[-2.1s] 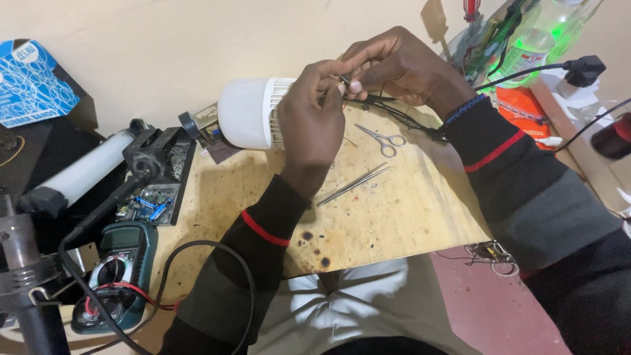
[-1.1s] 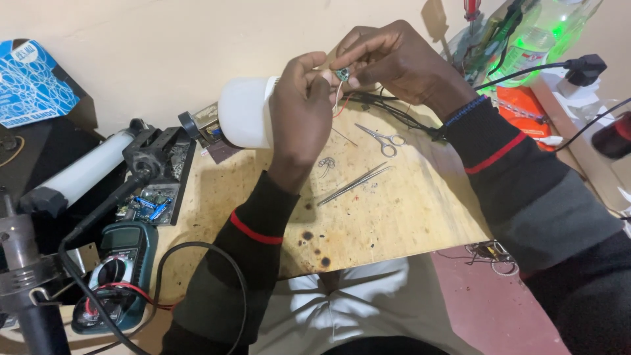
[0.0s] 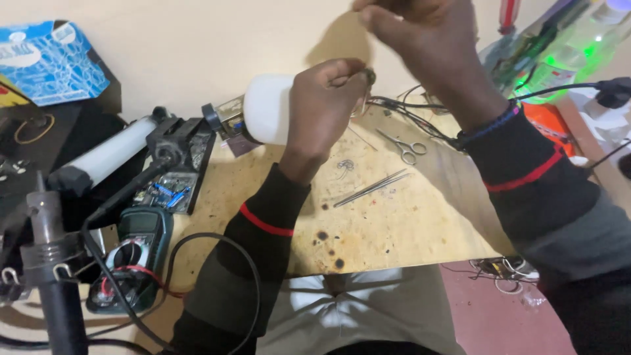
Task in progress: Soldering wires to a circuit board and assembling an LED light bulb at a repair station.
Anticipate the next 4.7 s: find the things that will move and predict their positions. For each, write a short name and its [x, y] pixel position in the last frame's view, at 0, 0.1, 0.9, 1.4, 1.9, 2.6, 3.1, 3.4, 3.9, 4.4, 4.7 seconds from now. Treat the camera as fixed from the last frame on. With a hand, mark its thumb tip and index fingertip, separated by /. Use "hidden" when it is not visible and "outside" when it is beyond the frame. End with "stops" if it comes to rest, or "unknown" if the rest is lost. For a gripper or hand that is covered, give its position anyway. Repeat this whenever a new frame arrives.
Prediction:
small green circuit board with wires: [370, 76] [369, 76] [367, 73] [371, 72] [357, 68] stops
black corded soldering iron: [144, 178] [144, 178] [121, 198] [87, 136] [221, 121] [390, 102] [382, 112] [381, 115] [388, 116] [390, 126] [389, 126]
left hand: [364, 80]/[368, 63] [363, 83]/[367, 71] [360, 75]/[365, 59] [364, 78]/[367, 62] [356, 71]/[360, 61] [349, 72]/[353, 57] stops
right hand: [362, 17]/[358, 9] [309, 42]/[302, 42] [162, 186]/[145, 186] [113, 160]/[106, 164] [478, 3]/[493, 25] [373, 97]/[381, 100] [353, 120]/[371, 121] [351, 128]/[368, 126] [375, 134]/[371, 122] [375, 148]/[374, 146] [376, 150]/[374, 147]

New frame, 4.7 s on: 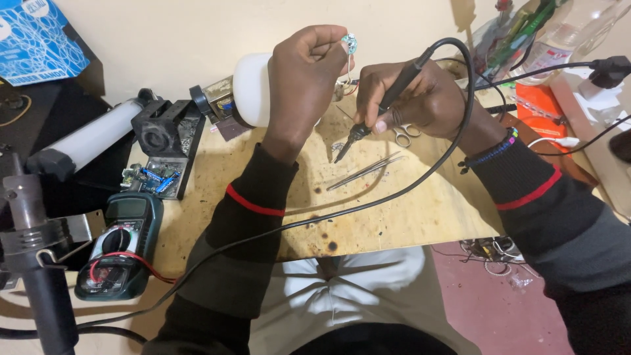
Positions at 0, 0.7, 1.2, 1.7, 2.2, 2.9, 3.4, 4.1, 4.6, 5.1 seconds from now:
black corded soldering iron: [383, 103] [380, 107] [376, 116] [382, 87] [450, 29] [449, 25] [446, 27] [441, 41] stops
right hand: [369, 129]/[367, 127] [367, 132]/[365, 130] [362, 142]/[361, 139] [374, 104]/[369, 89] [438, 13]/[459, 8] [434, 13]/[453, 16] [429, 17]/[449, 21] [416, 40]/[436, 39] [415, 44]/[436, 38] [414, 45]/[435, 40]

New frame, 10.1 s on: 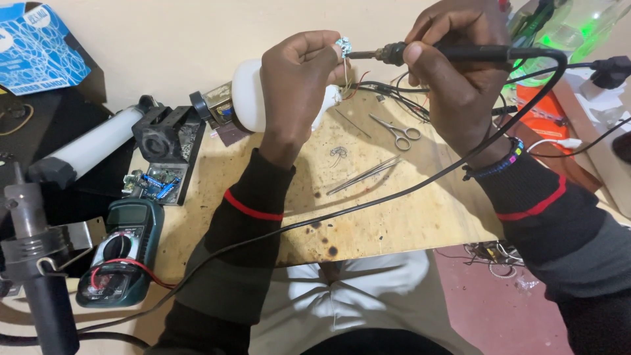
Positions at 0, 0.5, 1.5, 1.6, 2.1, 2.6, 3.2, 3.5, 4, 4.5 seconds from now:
black corded soldering iron: [431, 53] [427, 58] [415, 79] [416, 80] [417, 80] [426, 74] [388, 98] [382, 113] [378, 115] [376, 116]
right hand: [409, 43]/[429, 43] [406, 42]/[426, 46] [395, 58]/[412, 63] [395, 59]/[412, 64] [395, 59]/[409, 63] [404, 51]/[421, 66] [365, 101]/[379, 99] [356, 123]/[369, 121] [351, 123]/[364, 120] [349, 125]/[363, 122]

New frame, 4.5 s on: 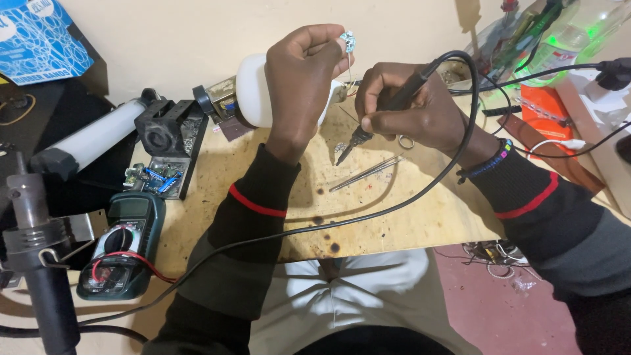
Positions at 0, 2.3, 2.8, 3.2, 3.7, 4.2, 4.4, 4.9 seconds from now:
black corded soldering iron: [383, 112] [278, 29] [203, 82] [206, 92] [203, 98] [223, 46] [255, 22] [217, 70]
left hand: [337, 46]/[344, 28] [287, 51]/[296, 58] [366, 74]/[379, 63] [365, 70]/[376, 63] [365, 66]/[377, 61] [378, 86]/[385, 64] [373, 76]/[376, 42] [366, 72]/[373, 57]
right hand: [355, 121]/[369, 118] [297, 44]/[304, 40] [188, 87]/[210, 107] [199, 100]/[216, 128] [194, 105]/[216, 130] [201, 33]/[212, 57] outside/[251, 3] [200, 65]/[206, 84]

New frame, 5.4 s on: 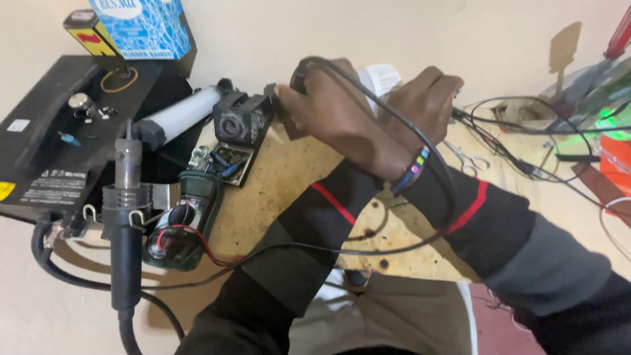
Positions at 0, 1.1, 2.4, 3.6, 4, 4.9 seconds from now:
black corded soldering iron: [299, 84] [467, 15] [479, 131] [469, 143] [472, 141] [467, 145]
large white LED bulb: [373, 84] [373, 84] [324, 113] stops
left hand: [450, 93]/[455, 91] [439, 102]/[455, 87] [413, 69]/[424, 57] [418, 75]/[427, 69] stops
right hand: [278, 104]/[293, 128] outside/[467, 9] [459, 124]/[460, 132] [452, 141]/[451, 146] [458, 140]/[455, 145] [450, 143]/[449, 147]

